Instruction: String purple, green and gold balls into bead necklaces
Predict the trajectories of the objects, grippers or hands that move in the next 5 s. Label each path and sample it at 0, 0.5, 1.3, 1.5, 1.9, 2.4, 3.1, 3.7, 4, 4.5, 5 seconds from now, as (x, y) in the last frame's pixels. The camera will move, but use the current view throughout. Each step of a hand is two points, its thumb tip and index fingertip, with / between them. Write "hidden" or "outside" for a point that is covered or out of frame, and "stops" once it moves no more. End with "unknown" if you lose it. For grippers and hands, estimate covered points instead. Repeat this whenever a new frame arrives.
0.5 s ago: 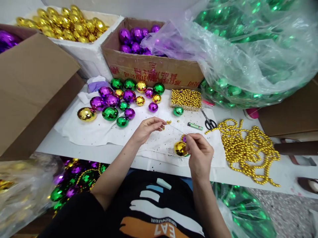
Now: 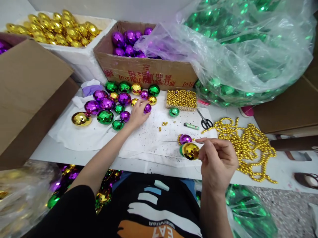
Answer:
long threading needle: (178, 141) (174, 143) (169, 143) (167, 142) (162, 139) (160, 132) (157, 120) outside (304, 101) (275, 90) (116, 78)
small purple faceted ball: (147, 108) (152, 130) (152, 131) (152, 132) (153, 132) (154, 133) (170, 155) (172, 145) (163, 141) (164, 146) (154, 146)
necklace strand with purple, green and gold balls: (187, 147) (184, 151) (182, 150) (181, 149) (184, 146) (182, 145) (183, 149) (184, 151) (184, 155) (179, 152) (172, 158)
left hand: (150, 112)/(150, 104) (147, 124)/(155, 126) (146, 126)/(156, 129) (147, 127)/(156, 129) (147, 127)/(156, 130) (148, 128)/(158, 131) (148, 110)/(156, 102) (182, 147)/(182, 140) (165, 135)/(164, 133) (165, 137)/(168, 138) (152, 136)/(159, 139)
right hand: (206, 141)/(207, 144) (197, 151)/(198, 147) (184, 156)/(185, 152) (179, 154)/(179, 151) (166, 148)/(163, 142) (162, 142)/(158, 139) (171, 141)/(167, 142) (266, 122)/(258, 135) (306, 139)/(309, 155) (234, 118)/(220, 121) (132, 104)/(138, 109)

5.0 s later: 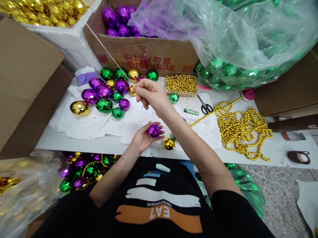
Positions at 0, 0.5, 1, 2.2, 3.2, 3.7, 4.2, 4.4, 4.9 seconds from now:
long threading needle: (110, 55) (134, 108) (133, 103) hidden (138, 113) (131, 109) (125, 105) (133, 115) (135, 110)
small purple faceted ball: (155, 131) (149, 130) (145, 120) (157, 116) (156, 125) (152, 125) (151, 126) (149, 125) (150, 123)
necklace strand with purple, green and gold balls: (172, 140) (179, 134) stops
left hand: (152, 122)/(159, 124) (144, 123)/(151, 123) (137, 109)/(147, 110) (150, 101)/(160, 105) (158, 120)/(159, 116) (148, 110)/(155, 117) (145, 108)/(157, 115) (142, 109)/(154, 117) (145, 106)/(157, 115)
right hand: (130, 86)/(136, 91) (142, 110)/(140, 110) (153, 134)/(153, 135) (172, 126)/(170, 116) (161, 130)/(161, 135) (157, 133)/(157, 136) (160, 133)/(159, 134) (158, 137)/(154, 136) (175, 134)/(171, 129)

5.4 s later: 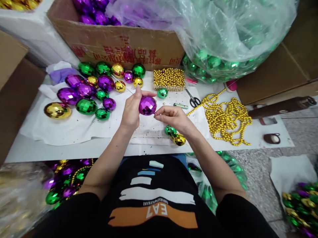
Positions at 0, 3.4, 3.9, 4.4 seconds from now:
long threading needle: (129, 91) hidden (169, 125) hidden
small purple faceted ball: (147, 106) (135, 103) stops
large purple faceted ball: (86, 91) (61, 71) (139, 115) (138, 119)
left hand: (135, 82)/(154, 96) (70, 68)/(62, 70) (130, 111)/(145, 111) (128, 114)/(143, 113)

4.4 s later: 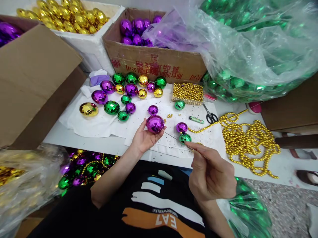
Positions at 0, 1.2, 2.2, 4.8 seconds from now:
large purple faceted ball: (155, 124) (150, 128) (151, 127) (160, 135)
left hand: (146, 118)/(160, 120) (142, 123)/(156, 125) (142, 123)/(154, 124) (166, 145)/(160, 126)

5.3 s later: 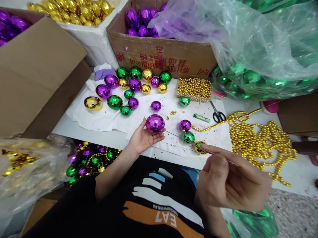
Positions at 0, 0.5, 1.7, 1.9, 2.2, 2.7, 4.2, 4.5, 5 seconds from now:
long threading needle: hidden (177, 140) hidden hidden (176, 138) (155, 117) (197, 107) (212, 97) (183, 121)
large purple faceted ball: (155, 124) (155, 124) (157, 126) (158, 126) (164, 131) (169, 130) (174, 137) stops
small gold bead: hidden hidden hidden hidden hidden (169, 117) (169, 117) (169, 118) (162, 120)
left hand: (145, 118)/(161, 123) (145, 119)/(162, 124) (147, 121)/(163, 128) (148, 121)/(163, 128) (147, 121)/(159, 124) (158, 110)/(166, 109) (168, 129)/(168, 124) (168, 120)/(171, 121) (161, 119)/(163, 118)

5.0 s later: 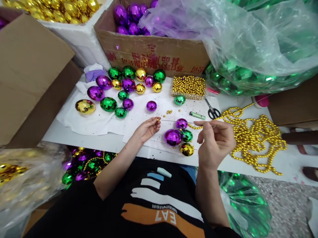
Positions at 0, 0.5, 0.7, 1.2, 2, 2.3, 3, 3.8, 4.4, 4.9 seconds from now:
long threading needle: (179, 121) (176, 122) (175, 123) (174, 125) (158, 117) (168, 121) (171, 118) (171, 122) (167, 129) (164, 132)
large green faceted ball: (108, 104) (108, 104) (108, 104) (108, 104) (108, 104) (108, 104) (101, 100) (148, 121) stops
left hand: (157, 120)/(159, 118) (157, 122)/(158, 120) (157, 123)/(158, 120) (157, 123)/(158, 121) (164, 120)/(162, 122) (160, 119)/(161, 120) (106, 97)/(102, 94) (143, 119)/(148, 115) (142, 116)/(152, 115) (142, 116)/(154, 117)
right hand: (206, 121)/(208, 124) (200, 123)/(201, 126) (198, 124)/(199, 126) (195, 125)/(194, 126) (169, 127)/(167, 124) (178, 123)/(177, 123) (193, 120)/(195, 121) (197, 133)/(196, 130) (187, 140)/(188, 135) (173, 142)/(171, 136)

